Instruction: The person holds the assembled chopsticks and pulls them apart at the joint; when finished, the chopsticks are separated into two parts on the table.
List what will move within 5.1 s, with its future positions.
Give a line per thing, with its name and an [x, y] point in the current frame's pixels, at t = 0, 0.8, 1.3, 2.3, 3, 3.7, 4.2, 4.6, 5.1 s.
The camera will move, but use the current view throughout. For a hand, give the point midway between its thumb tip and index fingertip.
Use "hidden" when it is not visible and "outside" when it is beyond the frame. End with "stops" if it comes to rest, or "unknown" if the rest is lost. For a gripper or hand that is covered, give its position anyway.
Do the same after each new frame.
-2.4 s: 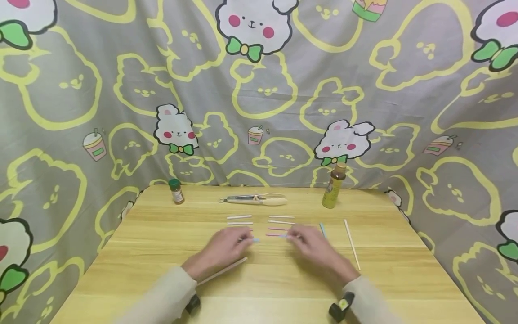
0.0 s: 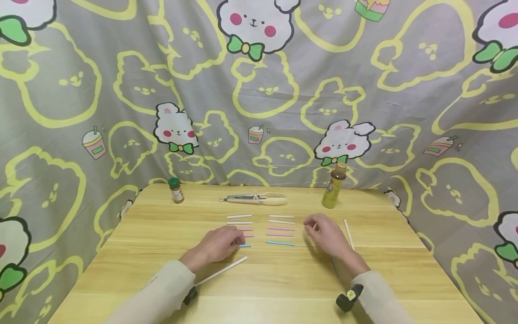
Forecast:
blue chopstick handle half: hidden [312, 219] [276, 233] [256, 244] [257, 244] [260, 248] [246, 241] [235, 237] [243, 245]
blue chopstick tip half: [335, 266] [307, 247] [294, 237] [272, 245] [273, 246] [272, 249] [292, 243] [305, 239] [297, 248]
left hand: [241, 249] [242, 250] [248, 239] [259, 246] [262, 248] [260, 251] unknown
right hand: [306, 228] [319, 228] [284, 237] [266, 248] [264, 248] [266, 252] unknown

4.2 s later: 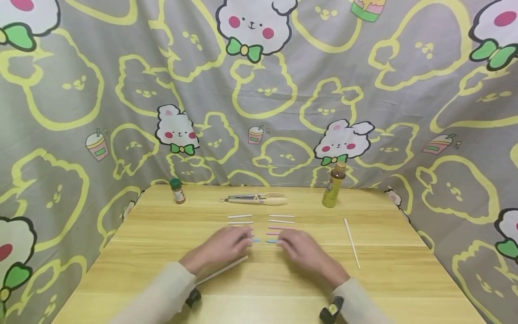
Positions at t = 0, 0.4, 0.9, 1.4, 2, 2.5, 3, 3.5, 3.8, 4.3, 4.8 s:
blue chopstick handle half: [245, 239] [234, 235] [242, 243] [243, 249] [243, 250] [247, 253] stops
blue chopstick tip half: [290, 241] [303, 237] [296, 246] [287, 250] [277, 248] stops
white chopstick handle half: [234, 264] [234, 264] [234, 264] [234, 264] [234, 264] [234, 264] [244, 260] [247, 246] [253, 238] [257, 243] [257, 248]
white chopstick tip half: [206, 279] [206, 279] [206, 279] [206, 279] [206, 279] [206, 279] [209, 282] [241, 279] [275, 260] [272, 245] [272, 249]

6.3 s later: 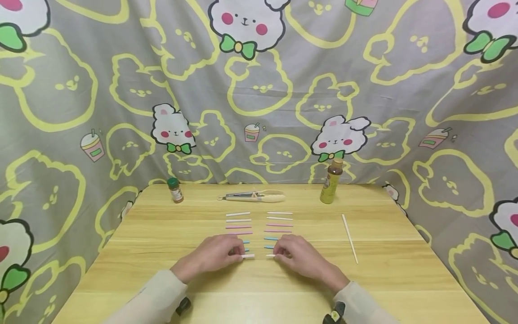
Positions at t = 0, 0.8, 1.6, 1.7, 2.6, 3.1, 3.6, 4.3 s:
white chopstick handle half: [346, 226] [346, 226] [346, 226] [346, 226] [318, 225] [284, 236] [267, 249] [257, 245]
white chopstick tip half: [353, 250] [353, 250] [353, 250] [354, 254] [338, 236] [306, 242] [287, 251] [273, 248]
left hand: [242, 261] [237, 264] [237, 265] [237, 265] [238, 264] [247, 250] [258, 248] [255, 249]
right hand: [275, 259] [275, 261] [341, 236] [348, 239] [334, 237] [303, 244] [282, 252] [272, 251]

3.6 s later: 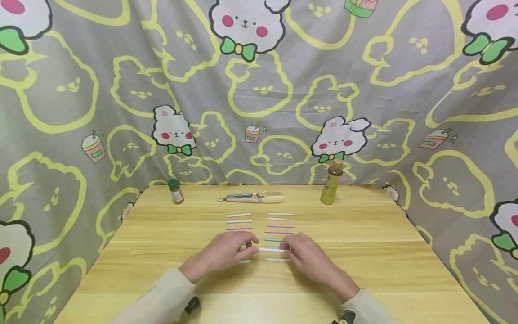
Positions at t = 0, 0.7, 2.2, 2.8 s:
white chopstick handle half: [268, 249] [258, 246] [229, 232] [238, 253]
white chopstick tip half: [287, 252] [274, 249] [316, 233] [288, 257]
left hand: [258, 249] [255, 250] [229, 242] [237, 257]
right hand: [283, 253] [272, 252] [310, 240] [287, 260]

